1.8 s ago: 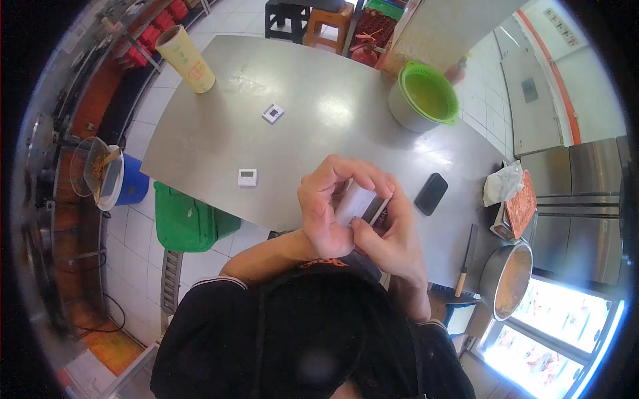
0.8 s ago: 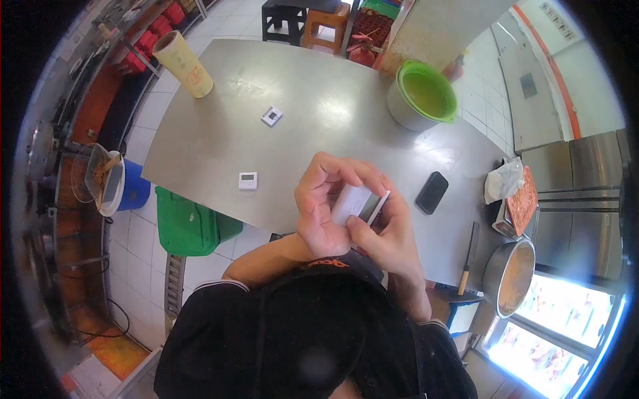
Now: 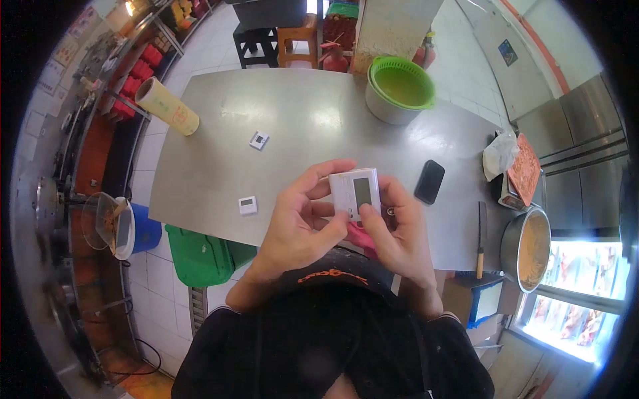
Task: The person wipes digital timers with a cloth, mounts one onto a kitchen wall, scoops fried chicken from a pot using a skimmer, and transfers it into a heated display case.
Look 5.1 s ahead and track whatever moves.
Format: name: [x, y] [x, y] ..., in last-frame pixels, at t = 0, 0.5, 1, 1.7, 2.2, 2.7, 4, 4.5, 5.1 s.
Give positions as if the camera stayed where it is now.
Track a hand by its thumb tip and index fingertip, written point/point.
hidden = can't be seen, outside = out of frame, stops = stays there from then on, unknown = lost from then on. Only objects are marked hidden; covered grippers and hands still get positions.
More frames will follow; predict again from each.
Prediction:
white digital timer: [355, 194] [354, 198] [352, 200] [396, 192] [343, 192] [349, 202] [329, 196] [325, 189] [327, 189]
left hand: [346, 217]/[350, 164] [350, 217]/[353, 172] [340, 218]/[350, 174] [339, 194]/[350, 174] [259, 141]/[313, 138] [298, 175]/[372, 167] [306, 162]/[342, 181] [305, 159]/[341, 176] [310, 162]/[346, 176]
right hand: [365, 208]/[363, 182] [359, 215]/[363, 187] [363, 210]/[359, 187] [395, 198]/[412, 167] [346, 195]/[347, 168] [373, 181]/[353, 171] [334, 210]/[341, 198] [328, 200]/[333, 190] [332, 201]/[337, 193]

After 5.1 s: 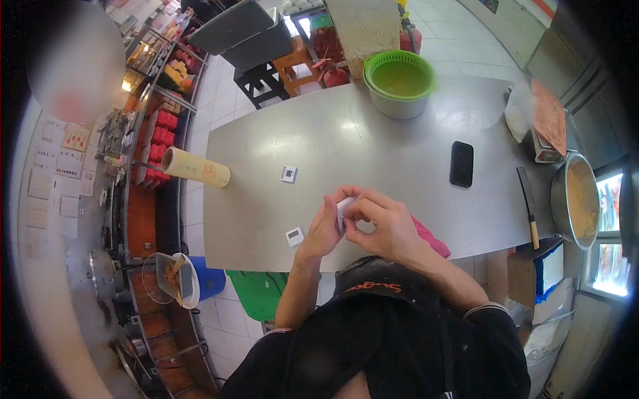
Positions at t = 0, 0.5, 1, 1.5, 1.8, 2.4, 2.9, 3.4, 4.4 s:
left hand: [321, 193]/[362, 193] [324, 194]/[360, 186] [332, 192]/[365, 196] [330, 192]/[360, 191] [330, 193]/[360, 195] [328, 194]/[356, 185] [323, 193]/[361, 181] [321, 194]/[355, 179] [324, 195]/[358, 186]
right hand: [351, 222]/[353, 214] [350, 225]/[356, 217] [351, 225]/[355, 213] [349, 224]/[351, 214] [350, 220]/[349, 212] [356, 224]/[351, 215] [357, 238]/[349, 227] stops

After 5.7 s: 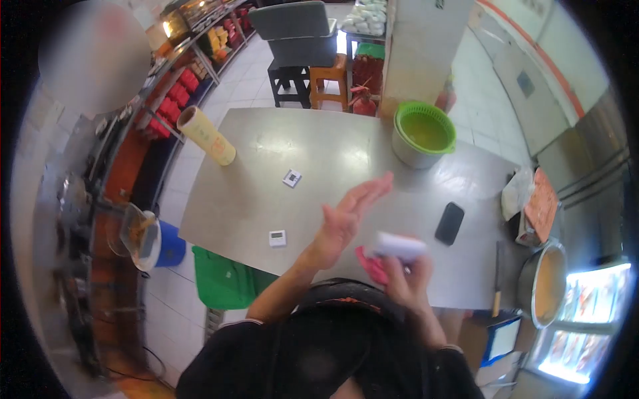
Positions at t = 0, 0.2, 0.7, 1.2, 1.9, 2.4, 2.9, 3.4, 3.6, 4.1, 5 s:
white digital timer: [399, 248] [373, 227] [352, 222] [369, 215] [357, 209] [359, 212] [360, 213] [359, 215] [352, 205] [340, 214] [341, 225]
left hand: [333, 204]/[382, 185] [308, 178]/[381, 173] [290, 185]/[358, 170] [355, 230]/[358, 202] [351, 222]/[345, 200] [354, 224]/[356, 198] [355, 224]/[358, 199] [354, 227]/[357, 198] [347, 213]/[338, 181] [303, 208]/[339, 186] [309, 219]/[343, 205]
right hand: [376, 255]/[381, 244] [367, 240]/[367, 236] [354, 235]/[353, 235] [373, 225]/[377, 230] [362, 225]/[355, 207] [367, 224]/[355, 207] [369, 225]/[358, 206] [368, 225]/[358, 209] [358, 228]/[362, 208] [348, 226]/[348, 224] [345, 238]/[336, 229]

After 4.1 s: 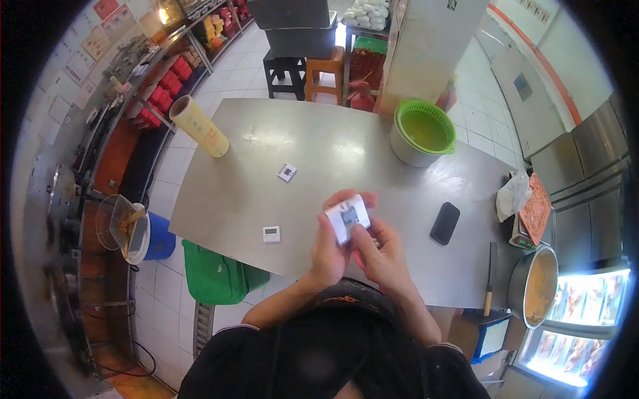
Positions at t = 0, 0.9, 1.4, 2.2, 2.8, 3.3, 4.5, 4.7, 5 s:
white digital timer: [347, 218] [349, 229] [353, 223] [372, 290] [398, 394] [346, 234] [339, 246] stops
left hand: [311, 212]/[348, 189] [317, 224]/[351, 209] [323, 229]/[340, 196] [370, 368]/[375, 383] outside [343, 223]/[346, 221] [354, 256]/[344, 228] stops
right hand: [355, 230]/[354, 227] [351, 242]/[342, 232] [360, 240]/[358, 227] outside/[425, 397] [404, 369]/[417, 357] [358, 248]/[362, 235] [363, 250]/[357, 234] [360, 251]/[356, 235] [358, 249]/[363, 238]

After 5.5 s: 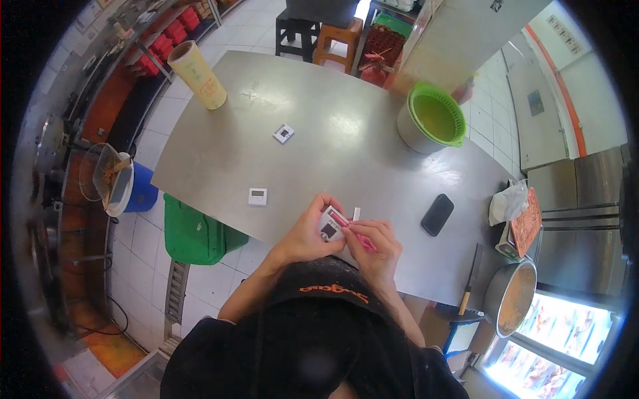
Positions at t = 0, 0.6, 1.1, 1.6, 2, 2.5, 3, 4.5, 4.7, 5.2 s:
white digital timer: [332, 225] [334, 226] [326, 224] [329, 230] [334, 231] [341, 236] [340, 231] stops
small white battery cover: [356, 213] [356, 213] [351, 203] [345, 231] [356, 235] [355, 238] [355, 229] stops
left hand: [346, 239]/[339, 210] [346, 241]/[340, 215] [333, 221]/[332, 213] [340, 238]/[342, 214] [340, 246]/[341, 217] [345, 252]/[353, 223] [349, 248]/[353, 216] [352, 246]/[356, 214] [355, 247]/[356, 214] [355, 252]/[353, 212]
right hand: [349, 232]/[354, 227] [370, 208]/[369, 204] [350, 209]/[358, 201] [360, 231]/[355, 226] [365, 233]/[366, 222] [358, 233]/[371, 215] [357, 236]/[369, 230] [363, 232]/[362, 231] stops

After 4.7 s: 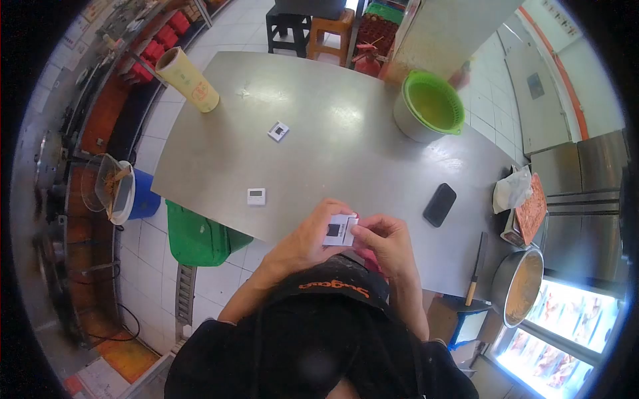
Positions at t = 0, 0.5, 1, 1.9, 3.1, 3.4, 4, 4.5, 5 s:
white digital timer: [339, 230] [338, 229] [315, 249] [131, 344] [65, 318] [60, 327] [61, 336] [67, 340] [64, 357]
small white battery cover: [352, 230] [351, 228] [328, 250] hidden hidden hidden hidden hidden hidden
left hand: [350, 247]/[349, 213] [350, 251]/[346, 212] [329, 274]/[323, 232] [136, 352]/[119, 338] [62, 318]/[63, 318] [60, 328]/[59, 330] [60, 335]/[60, 340] [68, 341]/[67, 341] [78, 366]/[79, 366]
right hand: [357, 230]/[357, 229] [355, 231]/[359, 228] [334, 251]/[328, 242] [133, 338]/[133, 336] [64, 312]/[66, 315] [59, 324]/[62, 328] [60, 334]/[62, 336] [68, 340]/[66, 340] [66, 358]/[63, 356]

